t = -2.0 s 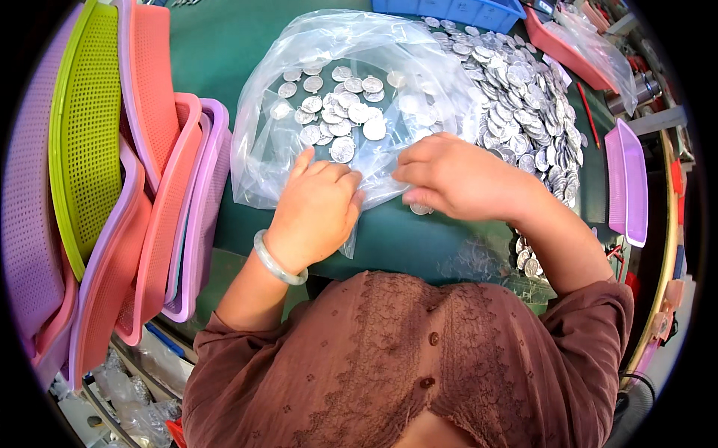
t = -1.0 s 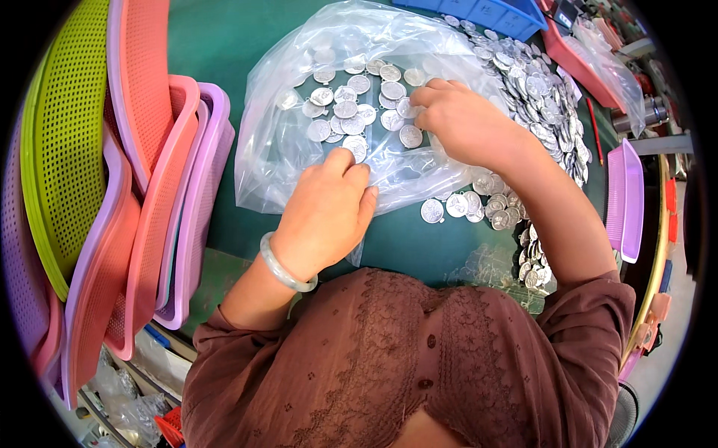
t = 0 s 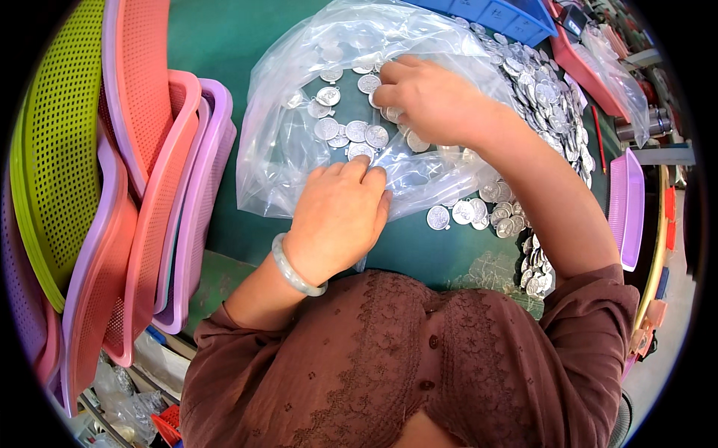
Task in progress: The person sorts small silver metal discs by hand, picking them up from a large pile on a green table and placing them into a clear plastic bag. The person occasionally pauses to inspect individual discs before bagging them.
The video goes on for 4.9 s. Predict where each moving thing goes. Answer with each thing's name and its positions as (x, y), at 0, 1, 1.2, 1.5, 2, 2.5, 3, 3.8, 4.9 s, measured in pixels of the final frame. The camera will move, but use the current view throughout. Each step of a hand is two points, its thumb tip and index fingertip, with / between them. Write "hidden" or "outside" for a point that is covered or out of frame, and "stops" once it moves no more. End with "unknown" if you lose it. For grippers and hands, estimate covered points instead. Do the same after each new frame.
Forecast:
silver metal disc: hidden hidden hidden hidden hidden hidden (366, 117) (366, 137) (429, 187)
right hand: (409, 114)/(383, 102) (410, 93)/(391, 87) (411, 95)/(396, 90) (362, 129)/(350, 113) (360, 119)/(341, 119) (388, 98)/(364, 98) (366, 125)/(356, 115) (409, 120)/(398, 116) (450, 184)/(440, 183)

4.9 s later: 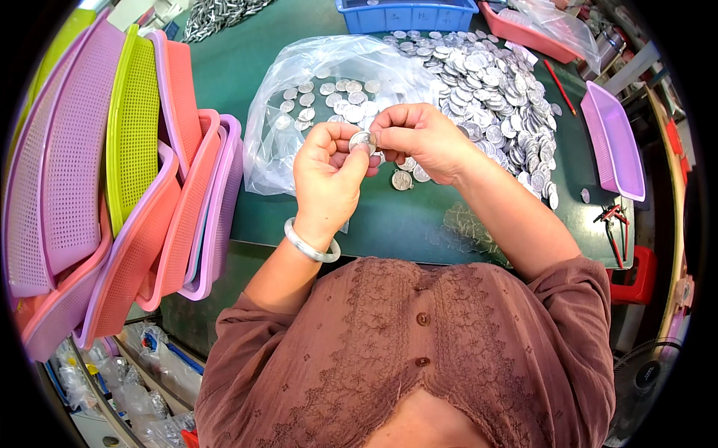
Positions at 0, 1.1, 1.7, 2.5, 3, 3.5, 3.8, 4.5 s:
silver metal disc: (362, 143) (425, 191) (423, 203) stops
left hand: (364, 143)/(358, 132) (307, 107)/(302, 103) (315, 129)/(301, 119) (301, 117)/(305, 110) (309, 135)/(302, 126) (302, 129)/(303, 128) (326, 130)/(321, 121) (322, 126)/(319, 130)
right hand: (375, 136)/(372, 140) (433, 187)/(432, 187) (435, 199)/(437, 199) (435, 199)/(436, 197) unknown

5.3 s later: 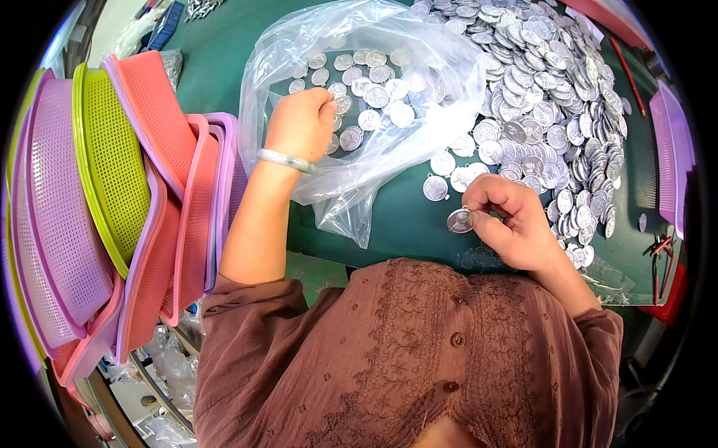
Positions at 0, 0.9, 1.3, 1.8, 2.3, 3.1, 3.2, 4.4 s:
left hand: (333, 106)/(330, 104) (329, 105)/(329, 101) (346, 144)/(335, 134) (318, 118)/(317, 117) (318, 118)/(320, 117) (353, 143)/(335, 134) (355, 138)/(342, 130) (363, 120)/(367, 112)

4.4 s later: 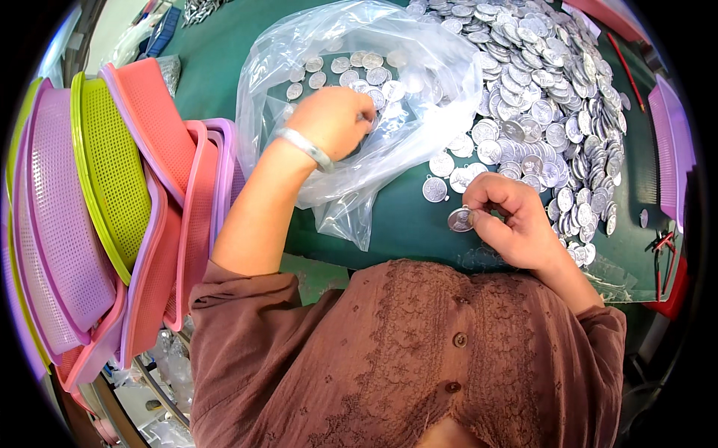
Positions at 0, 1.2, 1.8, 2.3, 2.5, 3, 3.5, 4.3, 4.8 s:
silver metal disc: (460, 220) hidden (461, 218) (468, 189) (476, 185) (518, 199) (519, 176) hidden hidden
left hand: (362, 123)/(366, 114) (354, 106)/(362, 90) (351, 98)/(352, 87) (402, 134)/(404, 117) (469, 184)/(468, 172) (507, 193)/(508, 188) (488, 207)/(491, 198) (434, 199)/(429, 168) (439, 199)/(439, 173)

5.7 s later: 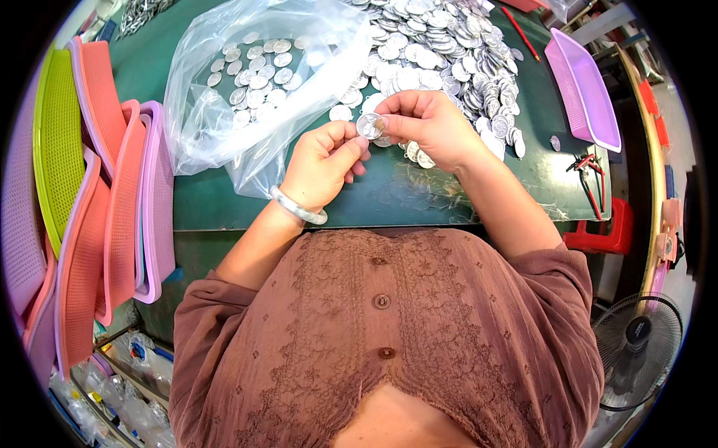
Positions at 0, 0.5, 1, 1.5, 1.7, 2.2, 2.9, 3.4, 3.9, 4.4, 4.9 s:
silver metal disc: (370, 125) (385, 139) (387, 140) outside hidden hidden hidden hidden hidden hidden hidden
silver metal disc: (342, 131) (342, 131) (342, 131) (342, 131) (342, 131) (339, 140) (345, 132) (328, 145) (333, 146) (339, 150) (334, 157)
silver metal disc: hidden hidden hidden hidden hidden hidden hidden hidden (377, 119) (356, 134) (334, 152)
left hand: (363, 141)/(369, 143) (372, 127)/(374, 140) (373, 124)/(378, 135) (335, 136)/(334, 131) (325, 138)/(322, 124) (341, 153)/(330, 134) (339, 130)/(343, 122) (290, 110)/(356, 118) (307, 113)/(359, 115) (346, 125)/(353, 123) (338, 139)/(350, 130)
right hand: (381, 122)/(375, 118) (401, 129)/(391, 130) (403, 135)/(395, 135) outside outside (384, 124)/(382, 114) (385, 129)/(380, 118) (377, 142)/(381, 136) (391, 114)/(384, 116) (399, 120)/(391, 117) (391, 146)/(395, 142)

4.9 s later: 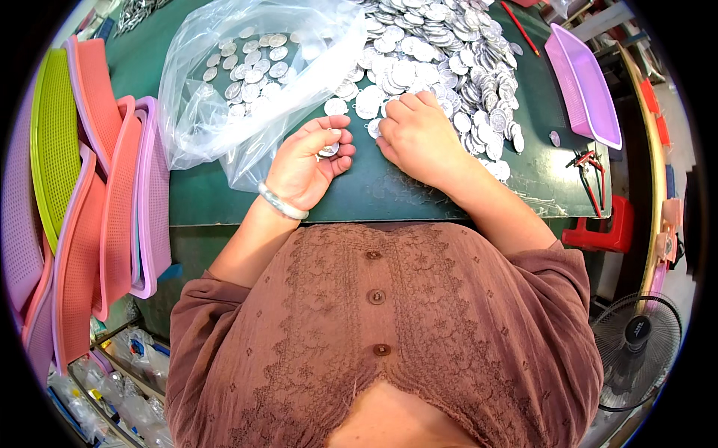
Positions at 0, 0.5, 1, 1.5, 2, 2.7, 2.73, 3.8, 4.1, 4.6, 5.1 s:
silver metal disc: (328, 150) (336, 154) (337, 156) (340, 155) (332, 157) (327, 153) (328, 153) (361, 147) (364, 154) (375, 164) (360, 161)
silver metal disc: (329, 146) (337, 151) (338, 153) (340, 153) (333, 154) (328, 151) (329, 150) (362, 146) (365, 152) (363, 156) (361, 159)
silver metal disc: (376, 129) (376, 129) (376, 128) (377, 132) (350, 134) (348, 128) (349, 128) (379, 129) (368, 150) (365, 154) (362, 158)
silver metal disc: (367, 106) (367, 106) (367, 106) (367, 106) (362, 107) (373, 112) (374, 113) (423, 121) (423, 121) (423, 121) hidden
silver metal disc: hidden hidden hidden hidden hidden hidden hidden (423, 151) (425, 152) (405, 139) (378, 142)
silver metal disc: hidden hidden hidden hidden hidden hidden hidden hidden hidden (430, 139) (410, 138)
left hand: (333, 133)/(345, 123) (344, 136)/(355, 129) (346, 139)/(355, 132) (347, 140)/(357, 130) (343, 132)/(348, 131) (338, 126)/(349, 120) (339, 126)/(349, 120) (375, 120)/(372, 121) (379, 132)/(383, 124) (394, 140)/(393, 140) (370, 143)/(374, 132)
right hand: (387, 139)/(391, 136) (392, 129)/(392, 122) (393, 128)/(385, 117) (388, 131)/(382, 118) (370, 114)/(369, 107) (380, 109)/(379, 104) (382, 109)/(381, 105) (437, 134)/(431, 119) (432, 156)/(430, 142) (430, 140)/(424, 132) (421, 148)/(421, 136)

